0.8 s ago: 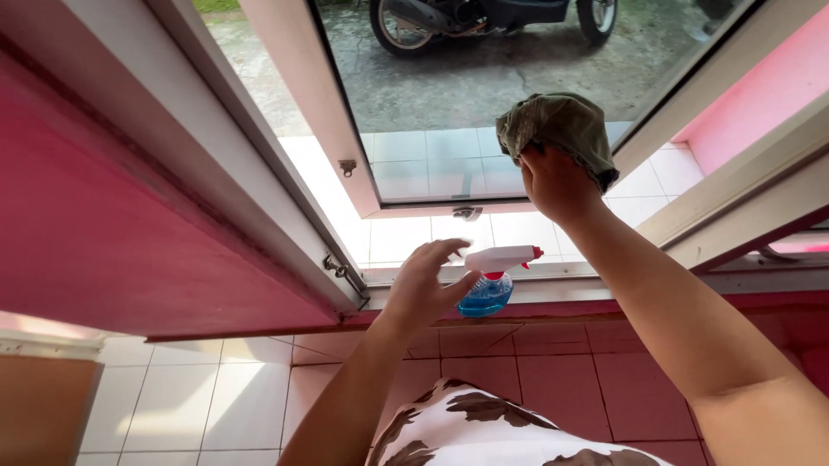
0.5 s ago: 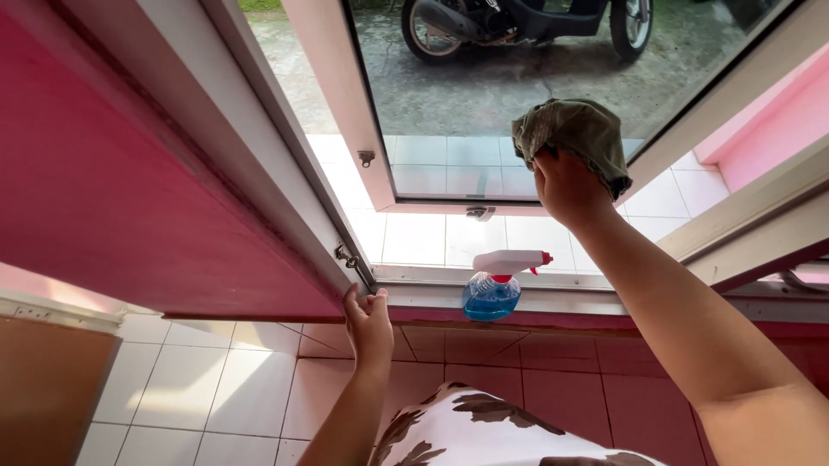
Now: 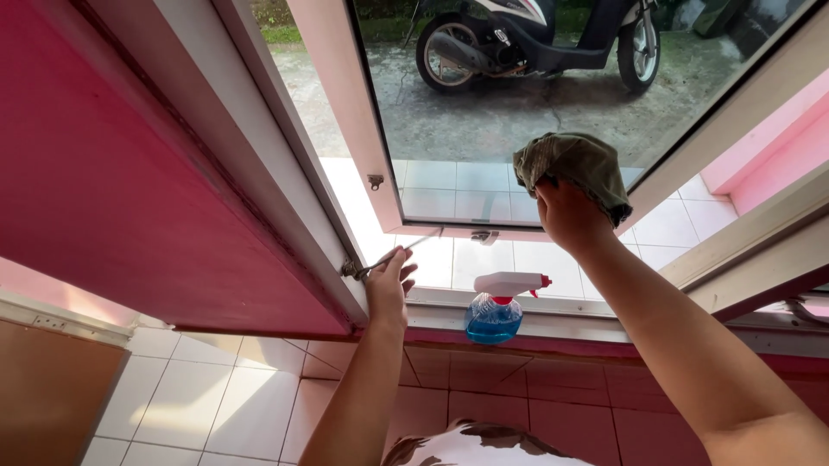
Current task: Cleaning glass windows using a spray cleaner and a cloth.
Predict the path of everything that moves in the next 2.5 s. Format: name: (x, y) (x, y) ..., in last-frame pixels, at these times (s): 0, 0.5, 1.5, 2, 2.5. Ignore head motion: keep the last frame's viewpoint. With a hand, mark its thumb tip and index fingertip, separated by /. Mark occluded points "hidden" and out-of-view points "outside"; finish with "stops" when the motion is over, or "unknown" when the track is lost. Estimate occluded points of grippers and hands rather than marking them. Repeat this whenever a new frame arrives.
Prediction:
olive green cloth: (574, 170) (568, 171) (564, 179) (599, 235) (547, 296)
white-framed glass window sash: (531, 104) (534, 89) (528, 80) (515, 87) (515, 87)
metal window stay hook: (395, 254) (379, 221) (370, 227) stops
left hand: (400, 254)/(405, 253) (374, 232)/(376, 222) (366, 239)/(373, 229) (395, 253)/(401, 249) (418, 263)/(421, 260)
right hand: (538, 197)/(539, 190) (539, 197)/(537, 188) (539, 200)/(536, 192) (565, 221)/(570, 207) (551, 270)/(559, 258)

